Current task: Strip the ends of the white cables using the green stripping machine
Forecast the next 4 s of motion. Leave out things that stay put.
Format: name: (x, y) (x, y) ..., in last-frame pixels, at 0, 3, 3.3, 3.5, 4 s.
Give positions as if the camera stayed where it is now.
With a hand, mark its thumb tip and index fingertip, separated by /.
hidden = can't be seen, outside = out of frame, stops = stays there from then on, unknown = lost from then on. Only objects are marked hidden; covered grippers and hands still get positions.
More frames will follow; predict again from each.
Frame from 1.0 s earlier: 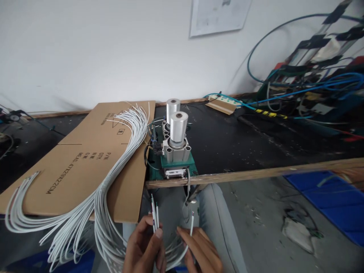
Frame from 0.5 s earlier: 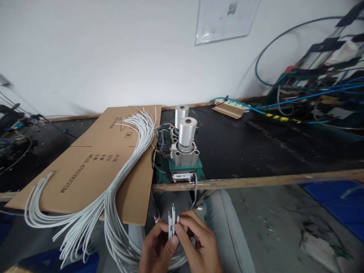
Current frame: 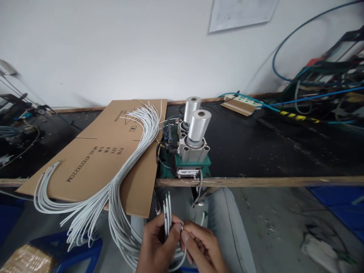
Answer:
bunch of white cables: (168, 216) (173, 192) (166, 181) (166, 176) (168, 174)
white cable: (185, 246) hidden hidden (193, 202) (191, 198)
left hand: (186, 220)/(183, 228) (187, 193)/(178, 203) (178, 181)/(171, 195) (175, 176)/(170, 189) (179, 174)/(172, 189)

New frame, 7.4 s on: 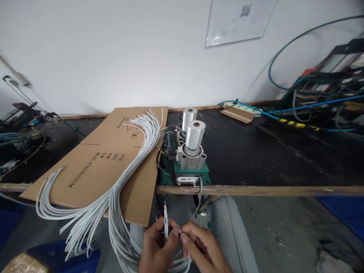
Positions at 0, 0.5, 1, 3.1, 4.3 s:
bunch of white cables: (166, 223) (171, 225) (167, 222) (169, 190) (169, 186)
white cable: (185, 246) (187, 259) (186, 255) hidden (190, 206)
left hand: (180, 224)/(176, 231) (179, 242)/(177, 241) (183, 223)/(177, 236) (179, 190)/(174, 197) (183, 186)/(177, 193)
right hand: (181, 233)/(182, 250) (181, 243)/(189, 261) (184, 235)/(177, 249) unknown

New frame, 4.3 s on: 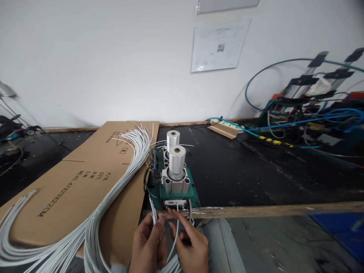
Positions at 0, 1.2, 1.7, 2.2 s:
bunch of white cables: (154, 212) (158, 252) (159, 248) (151, 252)
left hand: (166, 214)/(163, 219) (162, 262)/(166, 267) (158, 258)/(163, 271) (168, 261)/(165, 272)

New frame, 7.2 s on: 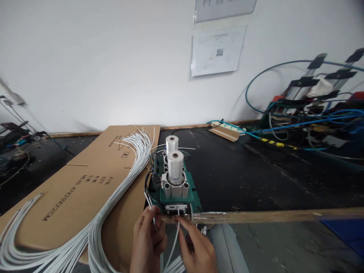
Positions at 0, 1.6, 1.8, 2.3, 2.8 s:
bunch of white cables: (150, 203) (163, 259) (163, 258) (147, 261) (149, 260)
white cable: hidden (166, 261) (167, 259) outside outside
left hand: (158, 203)/(157, 213) outside (163, 271)/outside (163, 267)/outside outside
right hand: (184, 230)/(178, 219) outside/(178, 263) (170, 268)/(164, 267) outside outside

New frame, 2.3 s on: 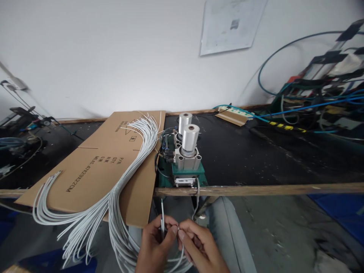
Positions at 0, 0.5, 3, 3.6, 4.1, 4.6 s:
bunch of white cables: (163, 220) (164, 220) (166, 192) (165, 183) (166, 181) (168, 180)
white cable: (183, 247) (184, 254) (189, 217) (186, 206) stops
left hand: (177, 223)/(177, 231) (174, 233)/(174, 237) (176, 192)/(170, 201) (172, 184)/(169, 191) (174, 181)/(170, 190) (180, 180)/(171, 191)
right hand: (178, 229)/(177, 244) (179, 236)/(184, 254) (191, 225)/(181, 214) (189, 201)/(182, 193) (190, 198)/(183, 190) (190, 198)/(183, 190)

